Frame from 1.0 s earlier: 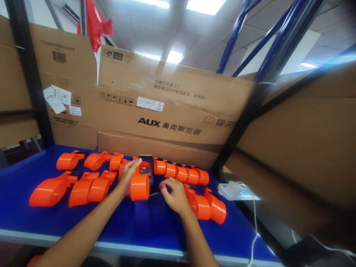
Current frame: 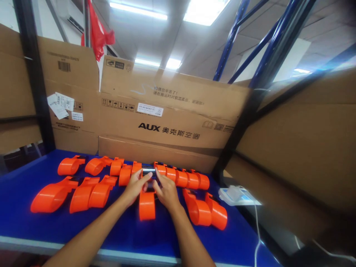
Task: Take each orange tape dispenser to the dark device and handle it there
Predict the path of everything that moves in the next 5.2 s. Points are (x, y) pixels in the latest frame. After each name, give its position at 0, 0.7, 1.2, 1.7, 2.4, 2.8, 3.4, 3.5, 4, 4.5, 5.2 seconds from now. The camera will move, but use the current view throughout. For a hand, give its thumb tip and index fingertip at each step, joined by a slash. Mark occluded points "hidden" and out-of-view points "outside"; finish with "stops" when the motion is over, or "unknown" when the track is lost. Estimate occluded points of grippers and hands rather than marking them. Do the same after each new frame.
orange tape dispenser: (147, 204) (145, 202) (148, 203) (146, 204) (142, 205) (142, 203) (142, 205) (142, 205) (141, 206) (130, 188) (129, 188)
black plastic clip: (149, 172) (147, 172) (147, 173) (147, 174) (148, 173) (147, 172) (149, 173) (149, 173) (151, 175) (159, 174) (160, 194)
left hand: (152, 173)/(151, 173) (149, 171)/(148, 173) (151, 173)/(150, 176) (152, 173)/(149, 176) (149, 170)/(148, 176) (148, 169)/(147, 175) (149, 170)/(149, 175) (150, 170)/(149, 175) (149, 170)/(150, 175) (140, 161)/(143, 170) (135, 158)/(140, 168)
right hand: (155, 180)/(154, 167) (153, 182)/(152, 168) (157, 186)/(154, 168) (155, 185)/(152, 171) (167, 174)/(161, 175) (167, 185)/(165, 183) (167, 184)/(164, 186) (168, 183)/(163, 185) (155, 181)/(152, 172) (162, 177)/(160, 172) (157, 196)/(156, 194)

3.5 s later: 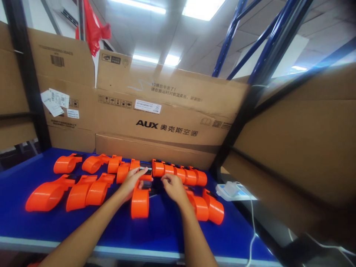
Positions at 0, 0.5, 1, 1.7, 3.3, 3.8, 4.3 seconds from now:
orange tape dispenser: (140, 202) (139, 203) (128, 186) (126, 186) hidden (117, 184) (142, 177)
black plastic clip: (147, 171) (149, 172) (157, 171) (158, 190) hidden hidden hidden
thin metal pin: hidden hidden hidden hidden (157, 177) (137, 187) hidden
left hand: (147, 168)/(147, 173) (147, 167)/(148, 173) (138, 158)/(141, 167) (133, 156)/(138, 165) unknown
right hand: (165, 180)/(161, 182) (153, 178)/(150, 169) (160, 174)/(158, 170) (155, 193)/(154, 191) (160, 174)/(160, 176) (141, 187)/(140, 187) (152, 182)/(151, 168)

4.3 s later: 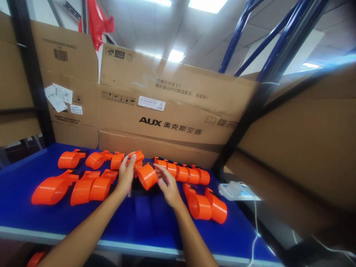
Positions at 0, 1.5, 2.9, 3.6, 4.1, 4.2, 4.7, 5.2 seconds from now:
orange tape dispenser: (146, 174) (177, 185) (102, 204) (89, 201) stops
orange tape dispenser: (51, 190) (51, 190) (52, 194) (122, 181) (156, 185) (155, 185) (152, 192) (149, 192)
black plastic clip: hidden hidden hidden (143, 154) (167, 164) (167, 165) (161, 166) (153, 163)
left hand: (135, 156)/(136, 154) (154, 175)/(156, 170) (68, 173)/(71, 166) (123, 157)/(128, 147) (138, 165)/(138, 161) (130, 164)/(129, 161) (150, 165)/(151, 160) (151, 165)/(150, 159)
right hand: (155, 179)/(154, 166) (180, 185)/(186, 177) (102, 193)/(117, 182) (155, 165)/(160, 151) (164, 165)/(165, 160) (164, 166)/(164, 160) (159, 169)/(160, 161) (158, 173)/(158, 173)

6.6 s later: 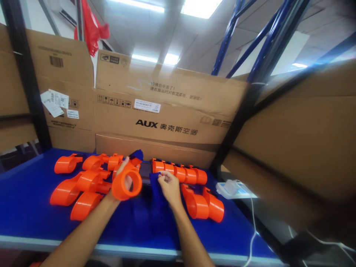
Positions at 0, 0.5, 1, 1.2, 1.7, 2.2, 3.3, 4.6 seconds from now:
orange tape dispenser: (127, 183) (129, 187) (133, 192) (135, 194) (139, 197) (147, 203) (145, 202) (144, 208)
black plastic clip: (136, 155) (140, 160) (144, 162) (145, 163) (147, 166) (149, 170) (144, 170) (147, 174)
right hand: (158, 176)/(157, 174) (159, 192)/(157, 193) (159, 190)/(157, 194) (158, 190)/(156, 194) (158, 178)/(156, 174) (155, 178)/(156, 168) (154, 182)/(152, 168) (155, 182)/(153, 175)

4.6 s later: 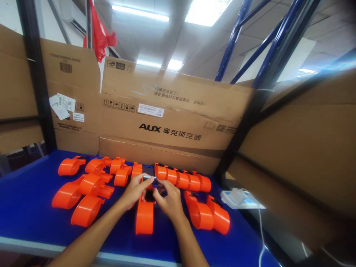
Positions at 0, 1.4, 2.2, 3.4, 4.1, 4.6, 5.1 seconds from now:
orange tape dispenser: (145, 215) (141, 213) hidden (137, 213) (144, 205) (116, 187) (129, 188)
black plastic clip: (149, 179) (147, 176) (159, 179) hidden hidden hidden hidden
thin metal pin: hidden hidden hidden (152, 176) (158, 171) (130, 199) (127, 199)
right hand: (156, 188)/(154, 180) (171, 182)/(166, 184) (160, 183)/(160, 177) (153, 177)/(152, 178) (164, 173)/(162, 172) (135, 194)/(132, 196) (146, 177)/(142, 171)

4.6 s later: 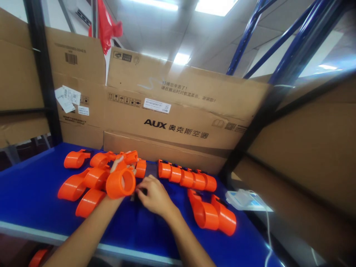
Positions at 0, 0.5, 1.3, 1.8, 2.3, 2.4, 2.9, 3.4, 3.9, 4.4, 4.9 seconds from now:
orange tape dispenser: (121, 182) (134, 185) (157, 176) (111, 202) (103, 206) (100, 205) (102, 205) (101, 200) stops
orange tape dispenser: (75, 159) (75, 159) (75, 159) (77, 158) (90, 138) (101, 142) (129, 151) (141, 161) (163, 177) (157, 192) (150, 194)
left hand: (123, 154)/(126, 162) (135, 158)/(135, 155) (139, 170)/(139, 149) (85, 157)/(81, 151) (94, 140)/(94, 129) (106, 144)/(106, 133) (132, 154)/(133, 142) (145, 162)/(145, 150) (153, 170)/(155, 161) (154, 171)/(156, 165) (152, 170)/(152, 163)
right hand: (139, 190)/(136, 193) (151, 174)/(146, 167) (164, 172)/(161, 164) (121, 183)/(120, 188) (113, 192)/(115, 193) (109, 191)/(111, 190) (110, 190)/(110, 187) (157, 168)/(156, 169) (168, 164)/(168, 157) (160, 173)/(158, 164) (158, 176)/(158, 180)

